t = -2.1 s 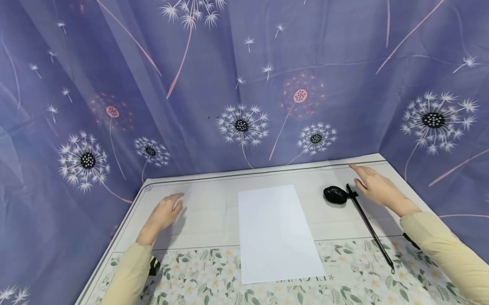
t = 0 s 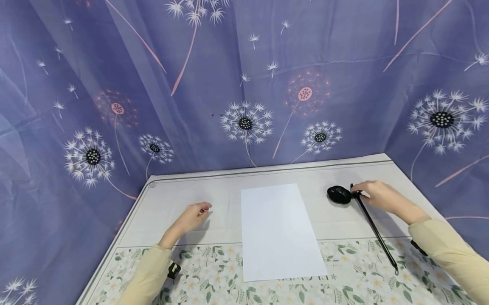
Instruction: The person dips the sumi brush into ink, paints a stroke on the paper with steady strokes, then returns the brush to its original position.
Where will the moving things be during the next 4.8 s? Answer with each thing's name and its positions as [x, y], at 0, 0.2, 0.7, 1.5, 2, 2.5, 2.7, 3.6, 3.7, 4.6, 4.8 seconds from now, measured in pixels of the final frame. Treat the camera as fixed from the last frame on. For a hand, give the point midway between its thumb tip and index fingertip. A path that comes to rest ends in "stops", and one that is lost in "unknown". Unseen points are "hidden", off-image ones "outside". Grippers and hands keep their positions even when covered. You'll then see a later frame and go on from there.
black sumi calligraphy brush: [374, 226] [374, 226] [374, 226] [374, 226] [374, 227] [373, 226] [369, 223] [346, 189] [348, 183] [351, 169] [353, 169]
left hand: [212, 209] [217, 210] [229, 215] [240, 221] [245, 226] stops
right hand: [359, 194] [357, 197] [359, 201] [363, 208] [366, 211] [369, 212] [363, 210] [352, 190] [352, 189] [348, 179] [348, 179]

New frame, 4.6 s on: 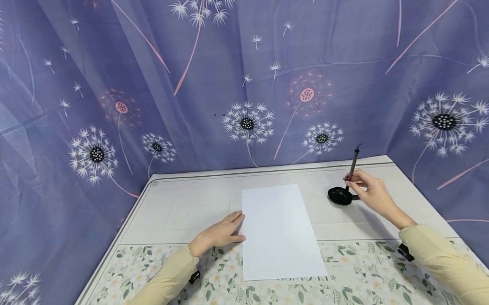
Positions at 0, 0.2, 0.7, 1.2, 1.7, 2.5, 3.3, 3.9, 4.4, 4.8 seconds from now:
black sumi calligraphy brush: [352, 170] [355, 170] [354, 171] [354, 172] [354, 170] [355, 168] [357, 156] [350, 153] [346, 154] [341, 154]
right hand: [349, 180] [349, 180] [351, 181] [352, 179] [352, 178] [353, 174] [353, 163] [347, 162] [343, 161] [338, 161]

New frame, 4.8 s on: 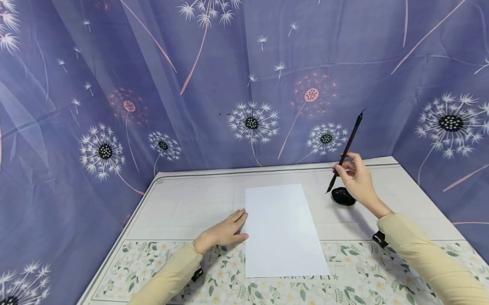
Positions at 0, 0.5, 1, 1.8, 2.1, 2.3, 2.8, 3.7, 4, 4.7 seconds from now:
black sumi calligraphy brush: [345, 153] [338, 153] [333, 156] [326, 158] [323, 159] [320, 159] [315, 161] [305, 165] [302, 166] [293, 171]
right hand: [342, 161] [336, 162] [330, 164] [323, 168] [319, 169] [317, 169] [312, 170] [302, 174] [298, 175] [290, 181]

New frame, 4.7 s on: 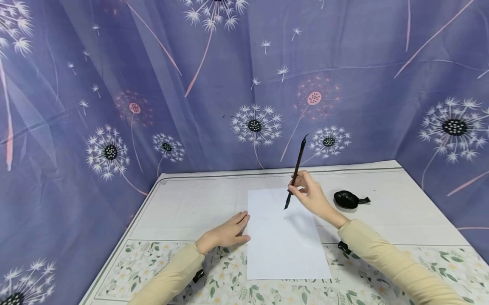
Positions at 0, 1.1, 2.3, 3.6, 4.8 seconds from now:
black sumi calligraphy brush: [296, 174] [283, 183] [278, 188] [280, 186] [285, 190]
right hand: [293, 183] [280, 192] [274, 196] [279, 194] [287, 196]

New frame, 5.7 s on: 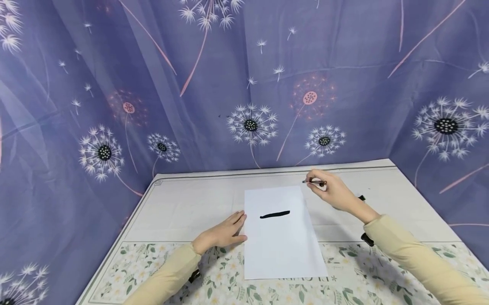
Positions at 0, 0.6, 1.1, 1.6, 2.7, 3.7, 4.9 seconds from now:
black sumi calligraphy brush: [314, 182] [326, 200] [334, 208] [338, 212] [356, 221] [369, 228] hidden
right hand: [310, 185] [324, 190] [332, 195] [335, 197] [354, 208] [363, 215] unknown

